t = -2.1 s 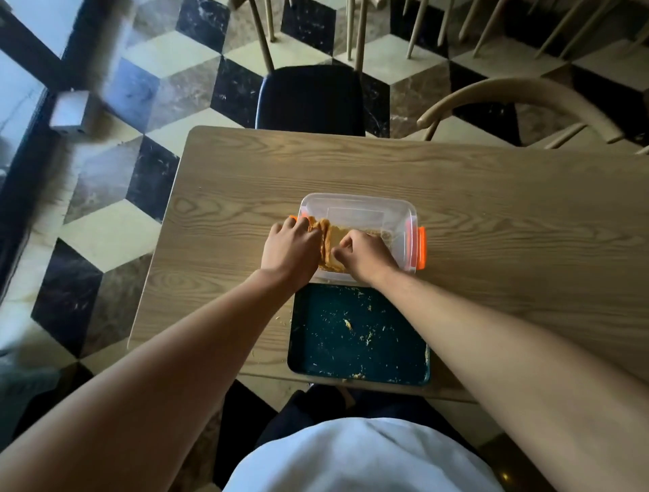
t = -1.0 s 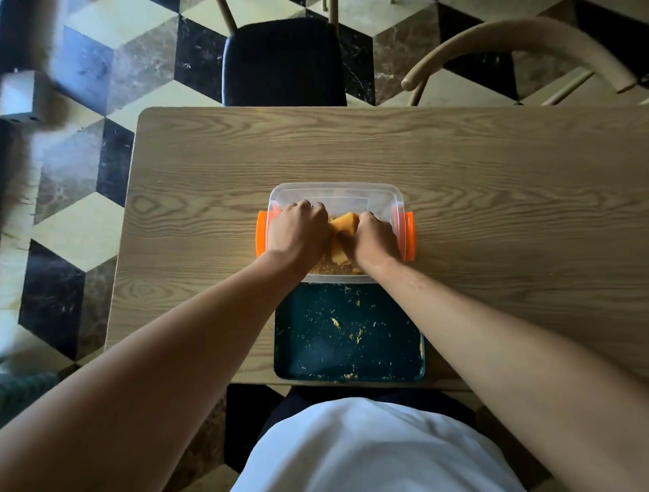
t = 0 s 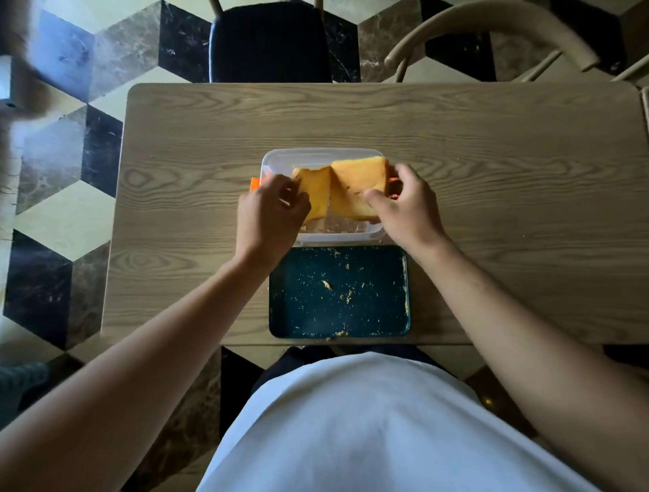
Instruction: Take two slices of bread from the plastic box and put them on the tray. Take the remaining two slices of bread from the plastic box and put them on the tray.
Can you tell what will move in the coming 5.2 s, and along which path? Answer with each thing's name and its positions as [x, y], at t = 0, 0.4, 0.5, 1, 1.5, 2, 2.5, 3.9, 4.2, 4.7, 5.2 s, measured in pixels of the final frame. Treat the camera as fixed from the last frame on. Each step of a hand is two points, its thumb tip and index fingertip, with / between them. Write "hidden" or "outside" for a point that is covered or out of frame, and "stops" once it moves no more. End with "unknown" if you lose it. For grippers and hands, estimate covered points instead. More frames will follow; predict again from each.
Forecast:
browned bread slice: [359, 187] [382, 291] [377, 291] [370, 268] [365, 271] stops
pale bread slice: [312, 192] [286, 301] [291, 301] [310, 274] stops
golden bread slice: [274, 201] [274, 201] [274, 201] [274, 201] [274, 201] [275, 191] [279, 188] [301, 193] [291, 261] [310, 315] [313, 313]
pale bread slice: [288, 207] [288, 207] [288, 207] [288, 207] [288, 207] [292, 201] [295, 195] [345, 193] [388, 268] [371, 315] [369, 313]
left hand: [298, 197]/[293, 202] [275, 304]/[274, 311] [283, 301]/[283, 306] [310, 269]/[297, 270] [294, 249]/[292, 268] [289, 204]/[297, 196] [296, 205]/[301, 190] [291, 195]/[284, 176] [278, 272]/[270, 255] [303, 317]/[293, 305] [290, 295]/[280, 284]
right hand: [369, 195]/[376, 185] [395, 295]/[395, 279] [388, 294]/[390, 280] [381, 269]/[393, 254] [344, 258]/[341, 255] [280, 198]/[299, 195] [285, 203]/[301, 191] [354, 198]/[360, 192] [402, 271]/[401, 259] [381, 311]/[383, 296] [369, 286]/[373, 275]

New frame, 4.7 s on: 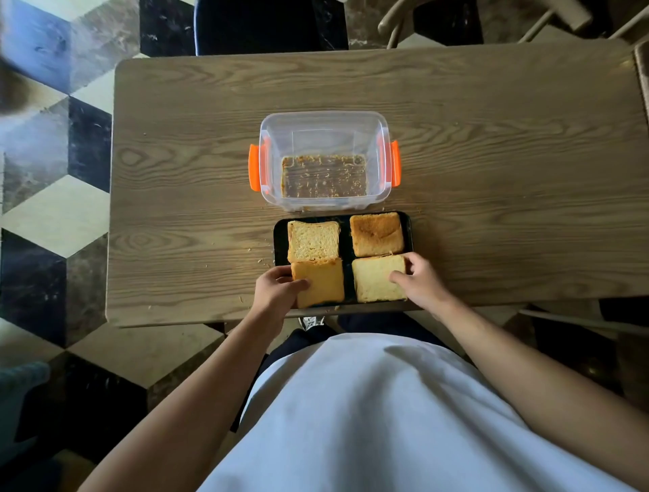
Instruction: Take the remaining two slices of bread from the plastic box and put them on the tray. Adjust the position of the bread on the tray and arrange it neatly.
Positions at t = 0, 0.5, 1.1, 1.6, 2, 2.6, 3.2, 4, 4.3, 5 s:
golden bread slice: [318, 282] [322, 278] [322, 278] [322, 278] [322, 278] [309, 278] [308, 284] [304, 282] stops
left hand: [311, 285]/[300, 275] [297, 263]/[286, 254] [315, 274]/[313, 242] [312, 266]/[306, 239] [311, 266]/[306, 239] [299, 291]/[284, 271] [301, 297]/[288, 281] [313, 310]/[314, 280] [309, 307]/[309, 285] [309, 300]/[312, 256]
right hand: [388, 275]/[389, 262] [376, 250]/[379, 240] [323, 243]/[327, 234] [316, 240]/[321, 230] [316, 240]/[321, 230] [326, 274]/[335, 260] [324, 280]/[333, 265] [321, 286]/[327, 264] [321, 287]/[327, 273] [314, 262]/[326, 249]

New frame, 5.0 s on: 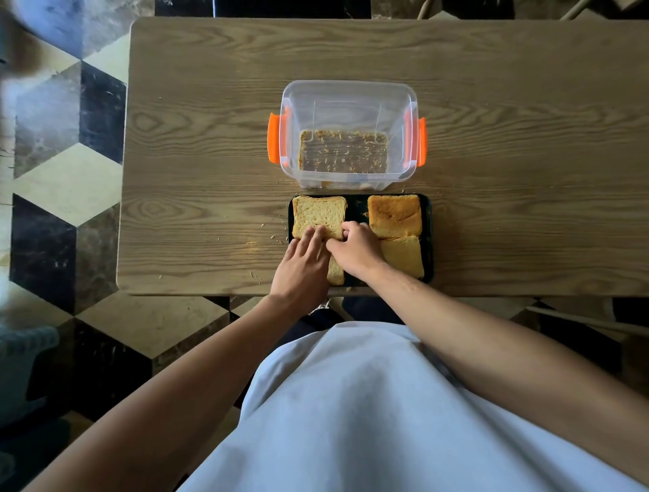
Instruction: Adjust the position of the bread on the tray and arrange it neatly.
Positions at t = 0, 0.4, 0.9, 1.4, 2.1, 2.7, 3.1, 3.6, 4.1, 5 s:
left hand: [321, 279]/[327, 235] [351, 254]/[352, 224] [376, 231]/[375, 220] [385, 230]/[381, 223] [376, 263]/[373, 247] [379, 264]/[378, 248] [370, 252]/[375, 232] [378, 245]/[380, 225] [350, 240]/[348, 204] [346, 252]/[337, 211]
right hand: [329, 241]/[342, 229] [378, 223]/[385, 211] [401, 236]/[413, 218] [412, 235]/[424, 217] [418, 265]/[425, 247] [415, 269]/[425, 245] [414, 261]/[418, 238] [413, 256]/[403, 227] [374, 237]/[374, 199] [380, 253]/[383, 209]

